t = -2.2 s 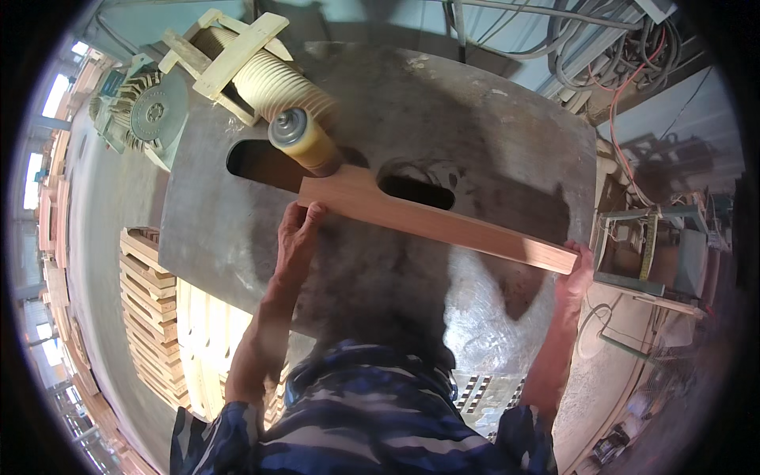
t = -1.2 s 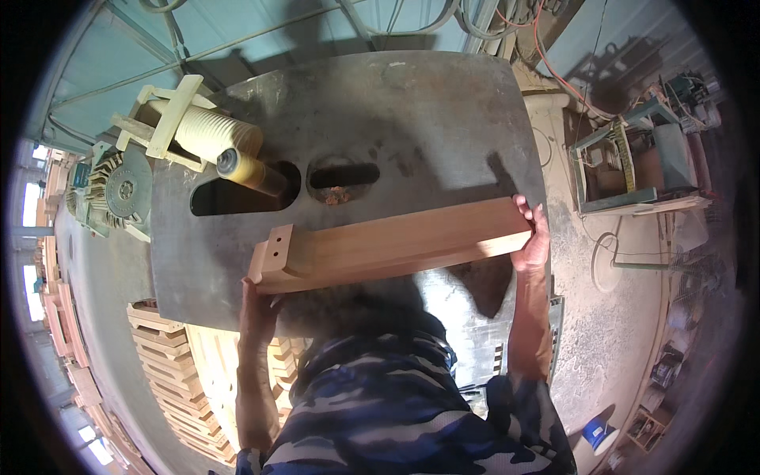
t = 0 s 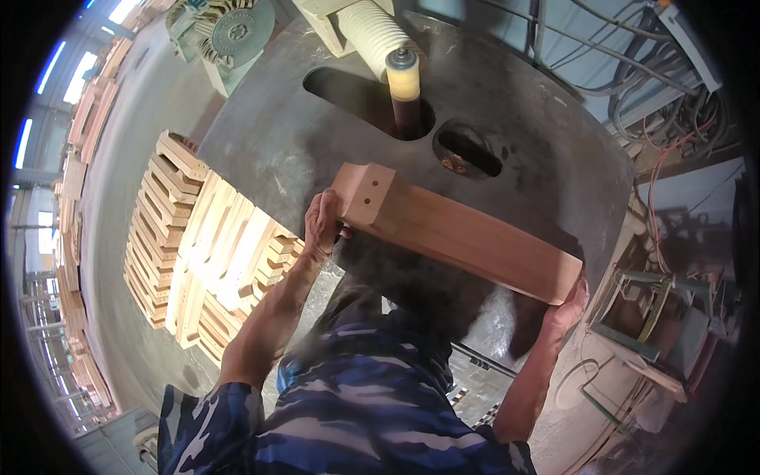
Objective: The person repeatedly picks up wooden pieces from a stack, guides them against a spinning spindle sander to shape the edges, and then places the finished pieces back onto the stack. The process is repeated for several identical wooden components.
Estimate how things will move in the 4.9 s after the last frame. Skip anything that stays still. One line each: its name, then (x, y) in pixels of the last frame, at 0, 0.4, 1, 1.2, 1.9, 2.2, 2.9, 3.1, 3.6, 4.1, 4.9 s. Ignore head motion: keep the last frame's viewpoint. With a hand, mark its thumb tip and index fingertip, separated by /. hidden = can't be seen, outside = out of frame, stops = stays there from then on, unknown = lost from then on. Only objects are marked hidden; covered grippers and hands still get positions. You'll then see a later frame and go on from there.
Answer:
curved wooden piece with two holes: (457, 235) (458, 224) (332, 245) (285, 273) (222, 353) (212, 356) (187, 401) (185, 406) (137, 388) (179, 350) (208, 325)
left hand: (329, 190)/(341, 198) (330, 187)/(344, 188) (196, 271)/(209, 242) (176, 309)/(188, 280) (197, 400)/(197, 371) (191, 393)/(191, 376) (173, 423)/(167, 400) (168, 427)/(162, 410) (140, 396)/(149, 389) (178, 364)/(178, 360) (208, 326)/(201, 321)
right hand: (583, 282)/(581, 269) (582, 273)/(580, 265) (553, 255)/(532, 237) (495, 227)/(468, 210) (277, 236)/(273, 256) (250, 256)/(253, 270) (209, 341)/(219, 352) (217, 327)/(225, 347) (197, 318)/(211, 323) (239, 305)/(247, 307) (272, 379)/(284, 381)

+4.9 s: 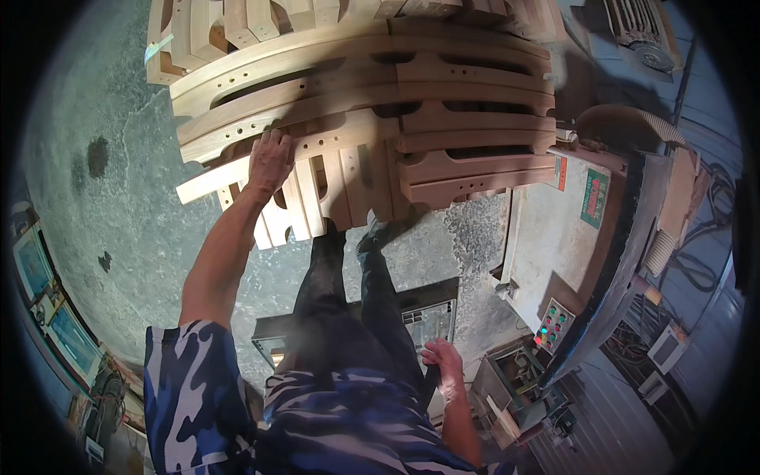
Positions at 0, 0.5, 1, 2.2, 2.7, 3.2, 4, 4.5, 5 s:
curved wooden piece with two holes: (286, 152) (292, 149) (313, 139) stops
left hand: (292, 159)/(288, 142) (306, 157)/(297, 143) (315, 242)/(311, 245) (399, 237)/(389, 242) (433, 272)/(424, 267) (455, 340)/(453, 335) (424, 368)/(426, 358) (382, 357)/(393, 357) (363, 335)/(369, 335)
right hand: (442, 342)/(436, 340) (439, 329)/(435, 326) (455, 311)/(450, 306) (447, 357)/(440, 351) (411, 384)/(410, 369) (380, 394)/(372, 384) (326, 404)/(321, 393) (323, 374)/(315, 366) (320, 354)/(318, 356)

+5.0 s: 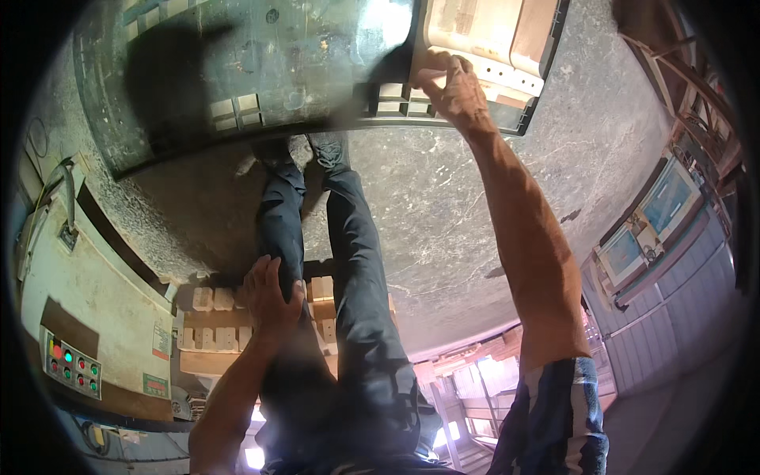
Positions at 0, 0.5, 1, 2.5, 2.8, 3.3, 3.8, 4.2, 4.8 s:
curved wooden piece with two holes: (442, 30) (437, 39) (434, 40) (132, 430) hidden (104, 407) (92, 381) (71, 328) (75, 363)
left hand: (293, 286)/(276, 261) (289, 281)/(276, 258) (287, 279)/(274, 259) outside outside (122, 473)/(109, 462) (96, 431)/(89, 417) (102, 420)/(103, 409) (127, 430)/(130, 421)
right hand: (425, 80)/(437, 57) (409, 96)/(423, 65) (390, 102)/(439, 71) outside unknown

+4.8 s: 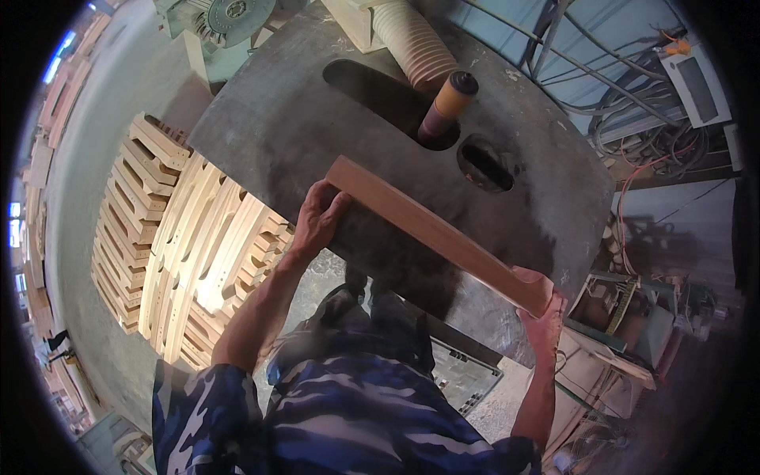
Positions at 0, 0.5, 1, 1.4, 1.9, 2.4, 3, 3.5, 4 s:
curved wooden piece with two holes: (439, 237) (462, 228) (472, 222) (491, 215) (501, 207) (500, 202) (501, 197) (499, 192) (496, 190)
left hand: (348, 193)/(339, 181) (354, 176)/(358, 171) (374, 174)/(375, 169) (408, 171)/(399, 159) (416, 164)/(405, 156) (417, 159)/(405, 151) (414, 155)/(402, 148) (412, 151)/(399, 142) (409, 147)/(396, 146)
right hand: (522, 310)/(550, 289) (532, 292)/(576, 269) (579, 283)/(567, 266) (589, 278)/(576, 263) (596, 273)/(583, 258) (597, 272)/(584, 256) (600, 264)/(584, 248) (601, 260)/(584, 244) (600, 256)/(584, 241)

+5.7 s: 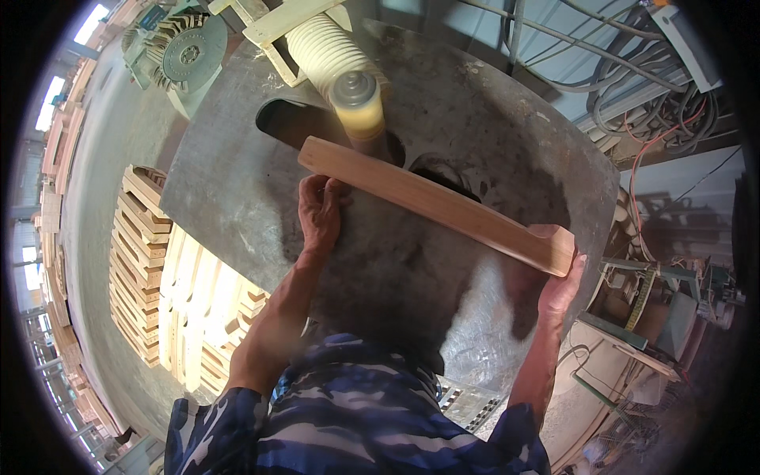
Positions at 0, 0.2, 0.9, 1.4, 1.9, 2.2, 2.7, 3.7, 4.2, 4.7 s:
curved wooden piece with two holes: (437, 204) (436, 202) (427, 197) (415, 192) (408, 188) (404, 186) (398, 184) (383, 179) (370, 176) (364, 172)
left hand: (335, 178)/(331, 178) (334, 179)/(330, 178) (324, 176)/(322, 174) (321, 175)/(327, 178) (324, 177)/(330, 178) (323, 176)/(331, 177) (321, 176)/(330, 179) (320, 177)/(327, 178) stops
right hand: (587, 257)/(571, 240) (583, 256)/(569, 240) (575, 246)/(561, 231) (572, 239)/(556, 222) (566, 232)/(548, 217) (563, 228)/(545, 215) (557, 222)/(539, 209) (551, 213)/(525, 198) (529, 203)/(512, 191) (520, 200)/(505, 187)

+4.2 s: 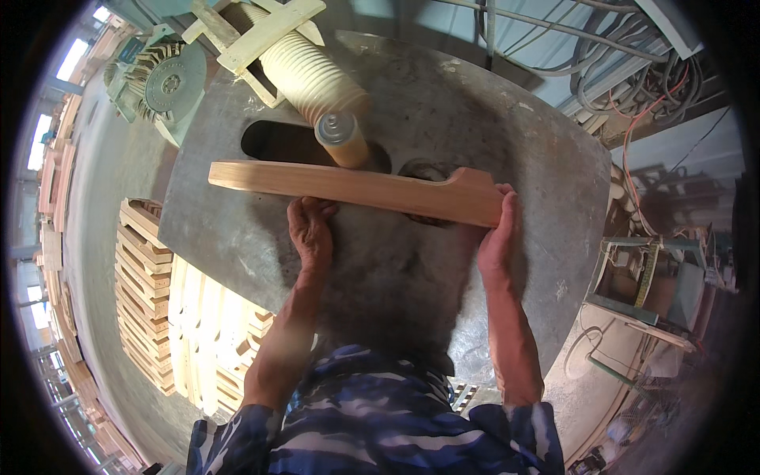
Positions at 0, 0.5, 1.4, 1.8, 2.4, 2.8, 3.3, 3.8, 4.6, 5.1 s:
curved wooden piece with two holes: (357, 189) (351, 186) (336, 186) (332, 186) (325, 186) (320, 187) (308, 191) (306, 195) (305, 201) (312, 241)
left hand: (306, 197)/(315, 195) (304, 197)/(313, 197) (299, 198)/(309, 197) (296, 199)/(304, 195) (286, 201)/(294, 199) (286, 205)/(290, 202) (276, 213)/(270, 212) (167, 226)/(179, 214) (168, 215)/(188, 212) (178, 248)/(192, 237)
right hand: (518, 197)/(501, 186) (508, 195)/(493, 183) (488, 182)/(474, 175) (476, 177)/(466, 171) (462, 169)/(458, 165) (451, 163)/(447, 159) (439, 157)/(433, 157) (437, 157)/(431, 156) (433, 159)/(428, 158) (445, 207)/(442, 192)

